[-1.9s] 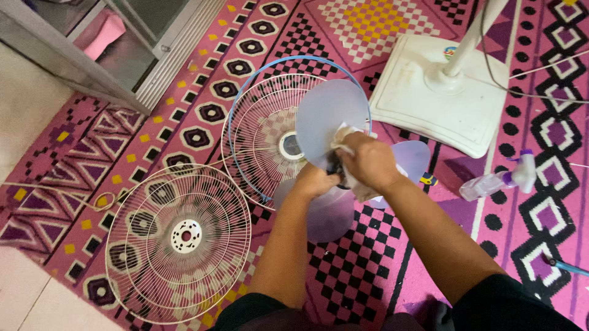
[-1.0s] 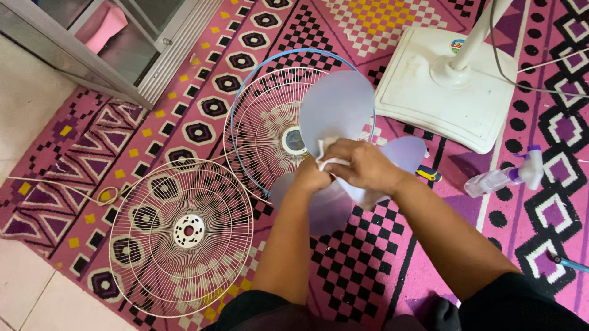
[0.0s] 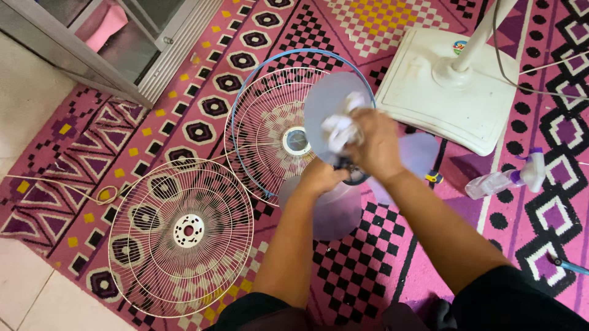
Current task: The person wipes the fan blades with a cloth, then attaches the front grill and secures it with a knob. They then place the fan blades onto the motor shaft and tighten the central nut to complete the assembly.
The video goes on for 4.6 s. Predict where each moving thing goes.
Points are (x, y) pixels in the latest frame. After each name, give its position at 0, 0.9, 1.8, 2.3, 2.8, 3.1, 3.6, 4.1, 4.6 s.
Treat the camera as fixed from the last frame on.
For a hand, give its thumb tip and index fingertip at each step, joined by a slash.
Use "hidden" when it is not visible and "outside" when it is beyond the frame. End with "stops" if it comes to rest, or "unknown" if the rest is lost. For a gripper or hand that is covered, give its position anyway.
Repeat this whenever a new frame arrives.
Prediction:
translucent blue three-blade fan propeller: (350, 169) (353, 174) (337, 139) (338, 148) (343, 144) (345, 142) (341, 140) (339, 139) (321, 128)
white cleaning cloth: (341, 127) (332, 125) (342, 141) (345, 153) (347, 148) (353, 156) (349, 154) (349, 154) (350, 129)
left hand: (350, 175)/(347, 162) (355, 179)/(350, 166) (329, 135)/(326, 128) (336, 138)/(328, 137) (340, 134)/(333, 139) (345, 137)/(336, 138) (338, 136)/(334, 140) (336, 138)/(331, 137) (301, 126)/(302, 116)
right hand: (348, 148)/(352, 118) (346, 140)/(346, 115) (340, 142)/(349, 136) (342, 163)/(339, 155) (348, 153)/(347, 146) (353, 139)/(352, 142) (350, 138)/(353, 135) (344, 138)/(349, 138) (350, 129)/(358, 116)

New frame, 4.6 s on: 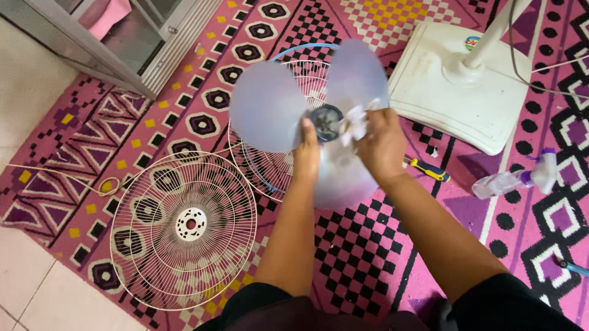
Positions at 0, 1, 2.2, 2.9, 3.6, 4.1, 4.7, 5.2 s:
translucent blue three-blade fan propeller: (326, 123) (307, 117) (305, 131) (304, 140) stops
white cleaning cloth: (355, 125) (327, 152) (346, 165) (334, 172) (337, 176) (396, 174) (408, 198) (408, 198)
left hand: (305, 121)/(307, 111) (286, 128)/(290, 118) (286, 128)/(285, 123) (298, 180)/(294, 168) (307, 186)/(296, 166) (286, 175)/(283, 155) (229, 220)/(214, 199) (180, 309)/(157, 298)
right hand: (356, 126)/(364, 112) (334, 168)/(335, 147) (341, 166)/(355, 142) (332, 168)/(344, 155) (336, 172)/(347, 157) (392, 172)/(402, 157) (364, 157)/(371, 129) (256, 253)/(252, 239)

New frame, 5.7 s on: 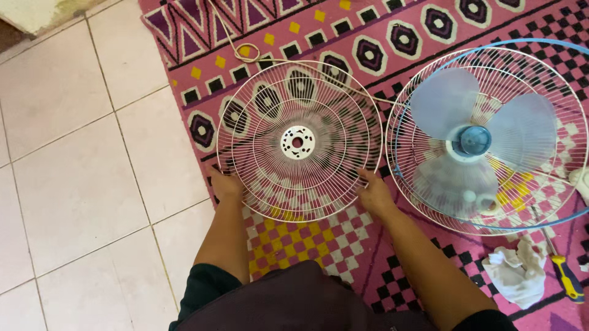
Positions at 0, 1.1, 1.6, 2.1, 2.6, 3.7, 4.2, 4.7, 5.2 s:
white wire fan grill with perforated hub: (297, 143) outside outside outside outside outside outside outside outside
left hand: (231, 173)/(210, 161) (548, 29)/outside (578, 26)/outside outside outside outside outside outside outside
right hand: (357, 188)/(359, 167) outside outside outside outside outside outside outside outside

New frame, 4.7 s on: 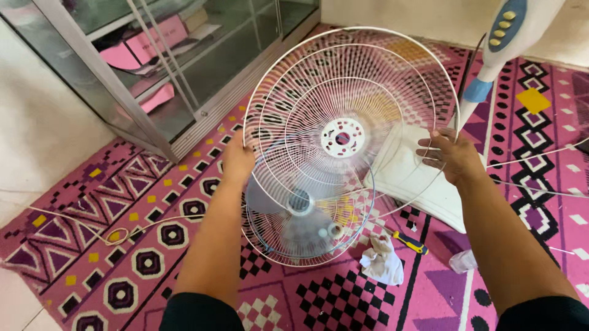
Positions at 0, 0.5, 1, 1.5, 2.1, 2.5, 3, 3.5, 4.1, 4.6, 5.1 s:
white wire fan grill with perforated hub: (342, 138) (339, 120) (335, 85) (339, 4) outside outside outside outside outside outside outside
left hand: (249, 146)/(253, 130) (268, 152)/(252, 138) (250, 128)/(240, 110) (212, 44)/(198, 16) outside outside outside outside outside outside outside
right hand: (434, 134)/(432, 133) (437, 134)/(428, 134) (432, 124)/(434, 114) (472, 41)/(477, 20) outside outside unknown

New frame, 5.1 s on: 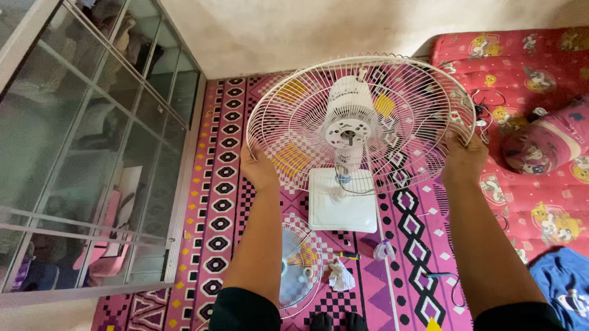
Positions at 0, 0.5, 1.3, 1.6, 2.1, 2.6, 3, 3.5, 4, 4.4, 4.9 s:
left hand: (257, 145)/(252, 136) (268, 140)/(246, 132) (345, 132)/(343, 129) (346, 139)/(341, 131) (342, 139)/(335, 128) (344, 141)/(335, 130) (344, 144)/(337, 133) (345, 148)/(340, 139) (345, 151)/(338, 138) (333, 150)/(333, 143) (338, 154)/(337, 150)
right hand: (449, 133)/(450, 126) (457, 129)/(460, 121) (448, 124)/(451, 118) (445, 131)/(453, 125) (412, 171)/(422, 181) (386, 166)/(385, 168) (366, 130)/(350, 142) (355, 129)/(351, 135) (346, 135)/(344, 144) (346, 130)/(347, 139) (344, 132)/(347, 145)

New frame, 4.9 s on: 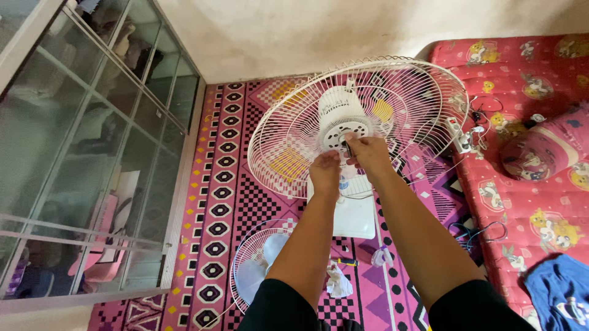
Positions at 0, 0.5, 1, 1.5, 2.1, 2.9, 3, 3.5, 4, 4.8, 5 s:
white wire fan grill with perforated hub: (346, 136) (346, 135) (342, 129) (338, 131) (334, 136) (329, 138) (330, 138) (331, 140) (335, 135) (344, 141) (344, 141)
left hand: (338, 157)/(337, 153) (343, 145)/(341, 141) (344, 141)/(343, 135) (337, 145)/(331, 133) (337, 149)/(330, 138) (331, 152)/(316, 137) (332, 151)/(317, 136) (331, 150)/(318, 137) (329, 151)/(317, 139) (326, 196)/(316, 174) (317, 222)/(307, 199)
right hand: (346, 135)/(349, 149) (352, 134)/(348, 146) (361, 144)/(359, 139) (358, 147)/(356, 136) (353, 150)/(356, 135) (349, 157)/(348, 130) (352, 158)/(350, 129) (352, 163)/(352, 133) (354, 164)/(354, 134) (353, 183)/(355, 155) (355, 203)/(354, 176)

